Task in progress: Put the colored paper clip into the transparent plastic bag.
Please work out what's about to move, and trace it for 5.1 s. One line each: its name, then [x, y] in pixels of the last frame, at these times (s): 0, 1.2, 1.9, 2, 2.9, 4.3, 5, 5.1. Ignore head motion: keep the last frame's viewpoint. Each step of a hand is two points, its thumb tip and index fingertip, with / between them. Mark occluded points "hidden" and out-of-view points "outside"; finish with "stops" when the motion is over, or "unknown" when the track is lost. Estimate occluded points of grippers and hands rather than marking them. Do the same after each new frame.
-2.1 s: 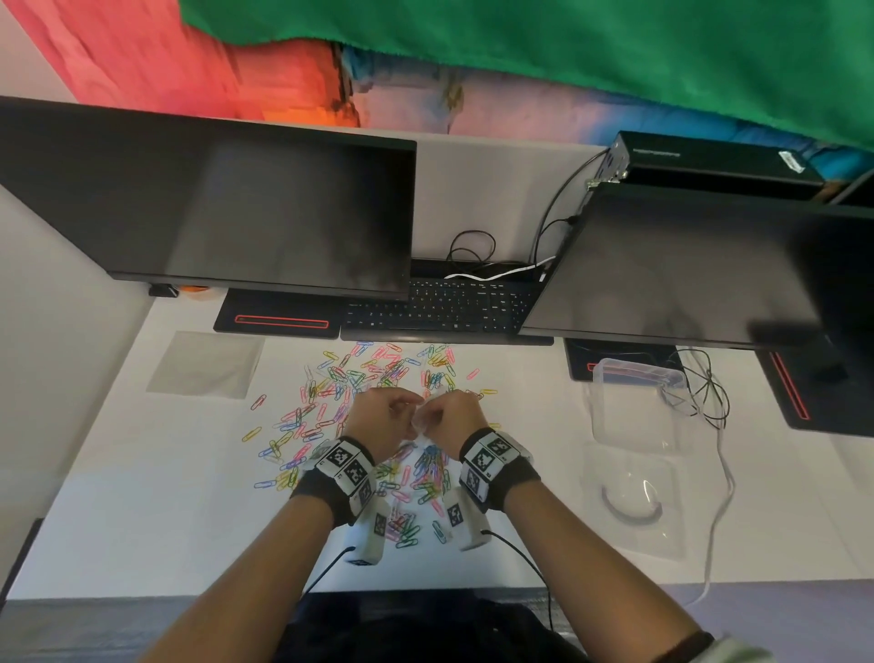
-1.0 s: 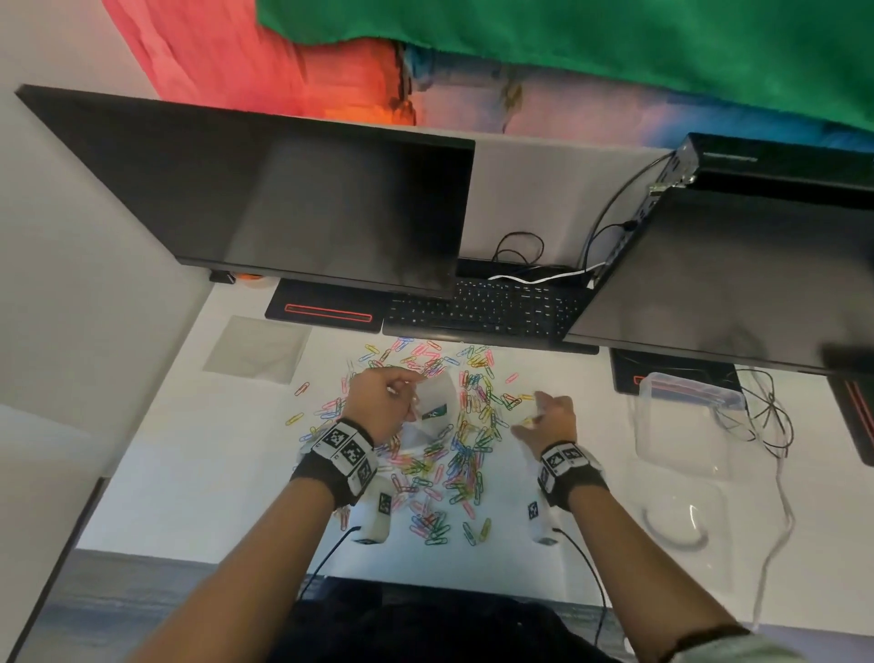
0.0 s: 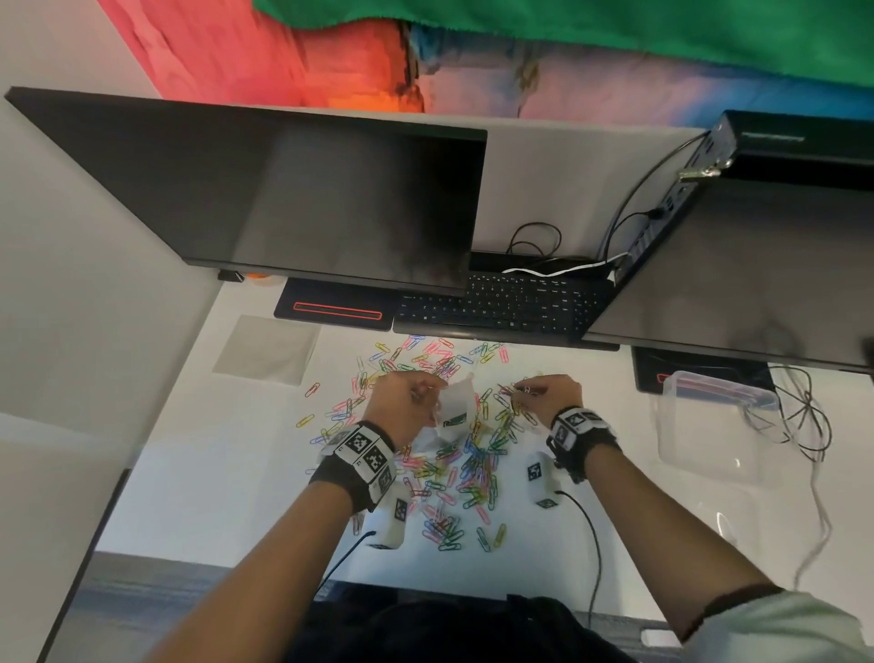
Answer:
small transparent plastic bag: [455, 410] [479, 413] [460, 403] [452, 402] [450, 404] [469, 415] [454, 409] [443, 408]
left hand: [432, 393]/[445, 388] [463, 397]/[474, 395] [433, 387]/[448, 383] [427, 386]/[440, 380] [424, 389]/[437, 385] [459, 395]/[474, 393] [427, 390]/[443, 384] [416, 390]/[430, 384]
right hand: [517, 391]/[519, 384] [490, 411]/[475, 409] [557, 379]/[553, 364] [560, 382]/[567, 364] [514, 422]/[501, 419] [475, 414]/[470, 408] [552, 405]/[552, 389] [548, 421]/[562, 401]

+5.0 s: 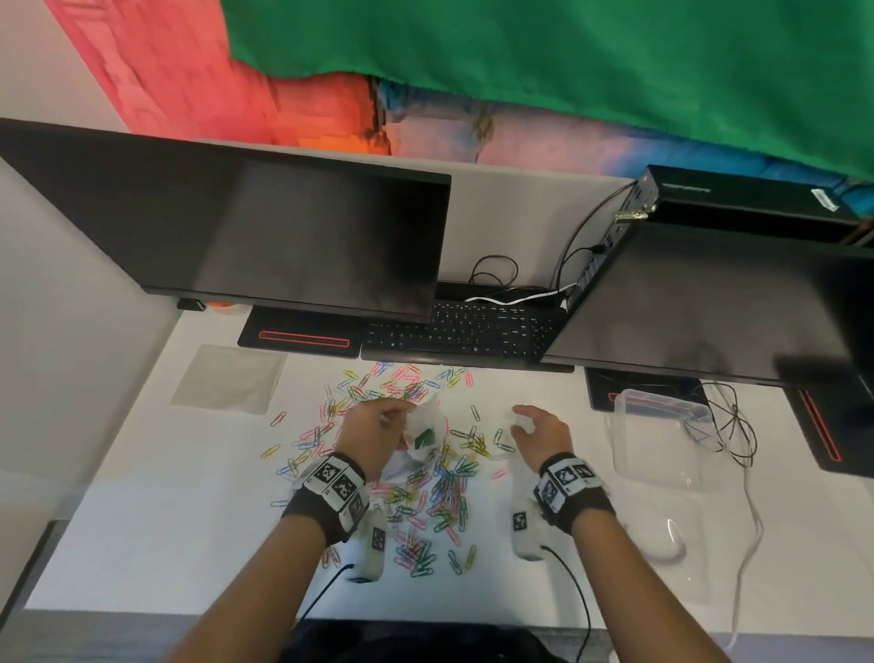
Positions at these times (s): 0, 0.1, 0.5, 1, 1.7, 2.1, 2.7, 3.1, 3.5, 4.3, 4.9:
small transparent plastic bag: [423, 432] [413, 431] [389, 435] [399, 440] [469, 445] [471, 456] [450, 450] [442, 450] [444, 454] [422, 449] [422, 455]
left hand: [397, 414]/[413, 407] [386, 414]/[400, 407] [357, 421]/[372, 414] [371, 427]/[389, 421] [451, 442]/[460, 436] [460, 443]/[477, 443] [435, 432]/[445, 429] [427, 437]/[440, 433] [428, 441]/[441, 435] [392, 438]/[406, 428] [399, 445]/[414, 435]
right hand: [515, 425]/[515, 409] [512, 441]/[524, 421] [434, 468]/[432, 437] [465, 463]/[453, 464] [485, 431]/[479, 423] [472, 458]/[464, 458] [453, 446]/[450, 444] [453, 451]/[447, 445] [461, 451]/[448, 447] [455, 524]/[461, 450] [472, 474]/[469, 471]

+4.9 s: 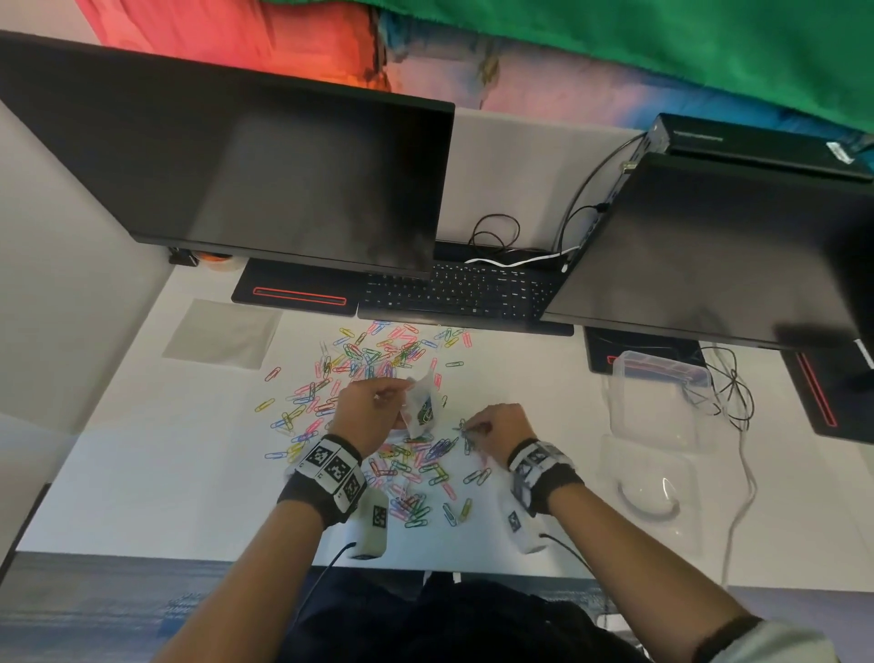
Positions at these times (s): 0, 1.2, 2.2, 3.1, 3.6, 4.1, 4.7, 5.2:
small transparent plastic bag: [419, 406] [434, 404] [388, 400] [416, 406] [423, 406] [403, 399] [379, 397] [383, 396]
left hand: [395, 395]/[412, 386] [416, 388]/[431, 383] [363, 380]/[383, 373] [393, 394]/[407, 390] [412, 396]/[421, 391] [377, 381]/[394, 374] [349, 376]/[363, 368] [355, 376]/[369, 368]
right hand: [469, 429]/[466, 427] [443, 402]/[440, 401] [438, 501]/[448, 420] [467, 397]/[464, 393] [428, 403]/[420, 400] [488, 421]/[513, 388] [429, 402]/[428, 354] [445, 421]/[434, 411]

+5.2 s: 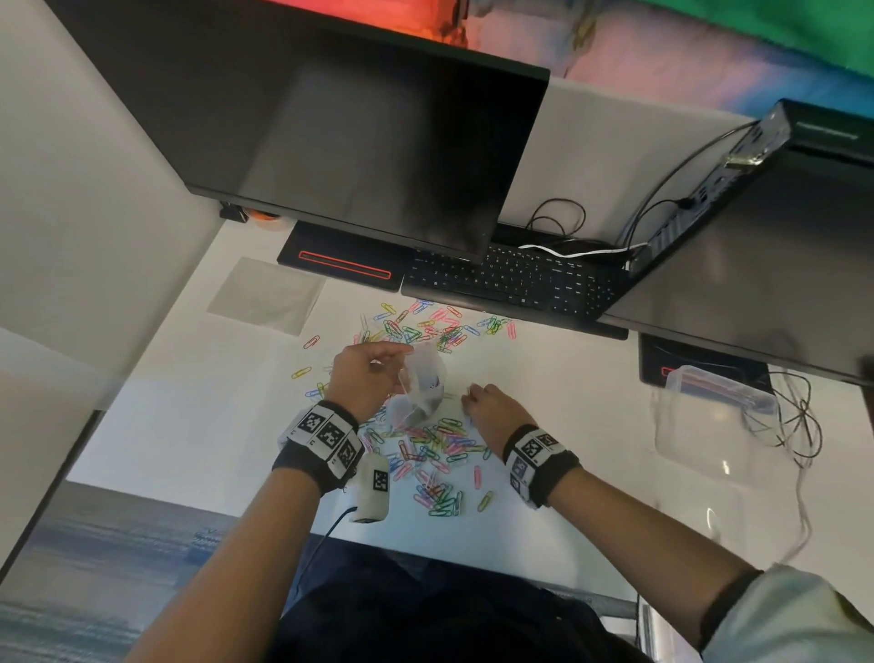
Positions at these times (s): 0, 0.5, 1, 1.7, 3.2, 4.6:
small transparent plastic bag: [422, 383] [442, 386] [455, 392] [453, 388] [416, 345] [386, 338]
left hand: [395, 358]/[410, 351] [414, 365]/[431, 359] [444, 374]/[461, 372] [445, 370]/[463, 369] [395, 339]/[408, 334] [357, 321]/[373, 316]
right hand: [480, 414]/[469, 401] [484, 381]/[483, 371] [466, 395]/[460, 383] [457, 384]/[454, 383] [440, 335]/[433, 331] [462, 396]/[450, 368]

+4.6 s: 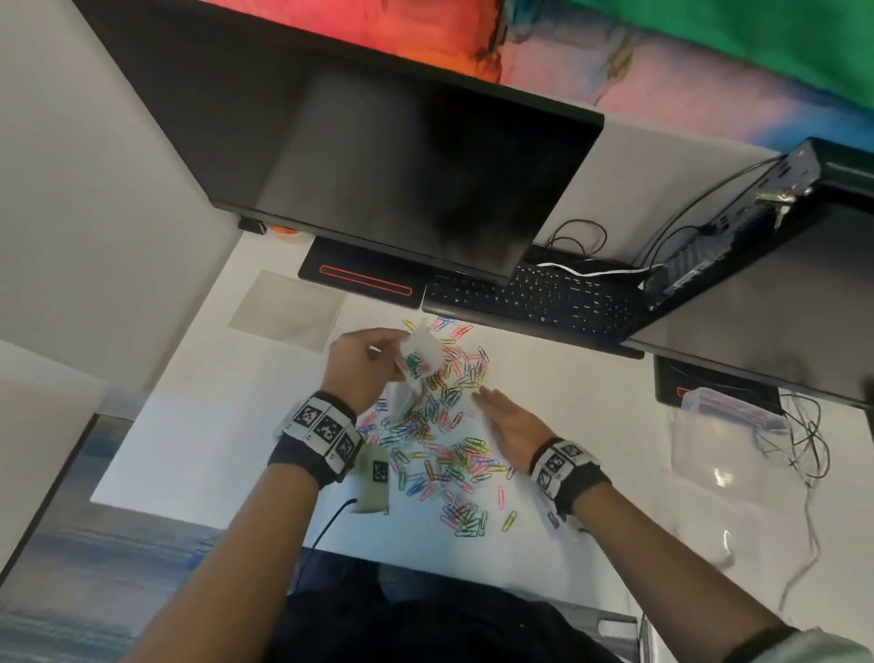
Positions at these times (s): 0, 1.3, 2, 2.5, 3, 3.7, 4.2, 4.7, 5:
small transparent plastic bag: [418, 362] [455, 401] [459, 380] [446, 379] [441, 384] [449, 385] [407, 353] [395, 365] [414, 384]
left hand: [390, 345]/[405, 340] [439, 385]/[454, 383] [430, 374]/[447, 369] [419, 370]/[435, 366] [413, 374]/[430, 369] [428, 372]/[444, 371] [374, 333]/[393, 330] [370, 352]/[386, 349] [388, 364]/[405, 361]
right hand: [488, 418]/[475, 389] [469, 399]/[460, 385] [514, 554]/[522, 462] [474, 443]/[495, 396] [501, 415]/[490, 414] [462, 378]/[458, 368] [444, 415]/[459, 384] [454, 435]/[439, 414] [464, 409]/[465, 399]

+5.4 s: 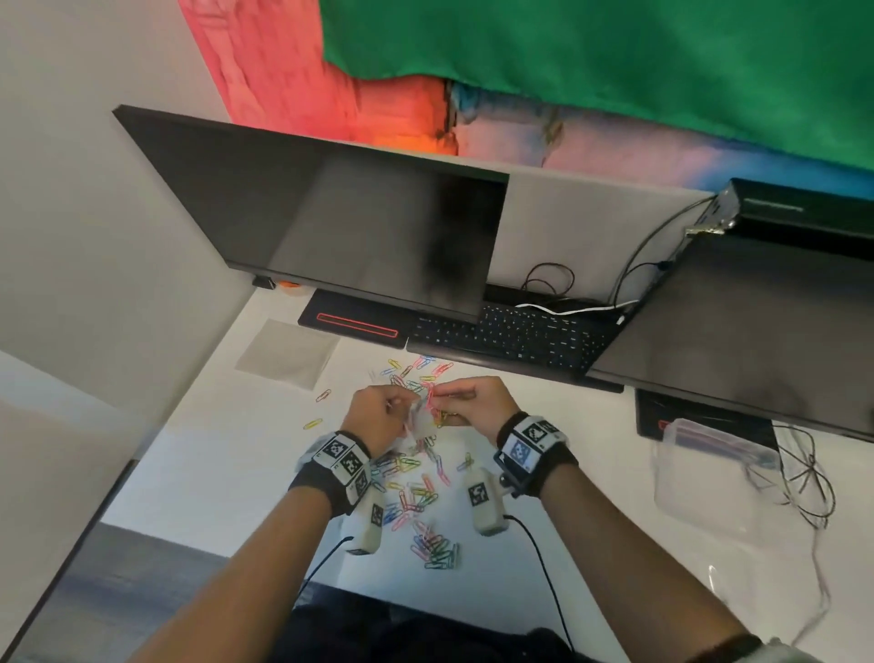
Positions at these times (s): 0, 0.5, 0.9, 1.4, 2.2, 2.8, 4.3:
small transparent plastic bag: [421, 417] [412, 417] [405, 426] [399, 414] [363, 422] [371, 430] [261, 427]
pile of colored paper clips: [412, 462] [412, 462] [412, 462] [412, 462] [412, 462] [412, 462] [393, 435]
left hand: [401, 400]/[418, 403] [402, 400]/[415, 402] [396, 412]/[409, 409] [373, 403]/[390, 399] [338, 401]/[354, 398] [349, 413]/[368, 413] [241, 408]/[259, 401]
right hand: [432, 406]/[430, 392] [420, 414]/[404, 413] [410, 423]/[406, 423] [427, 464]/[439, 441] [420, 510]/[411, 498] [383, 422]/[387, 416] [402, 487]/[410, 442]

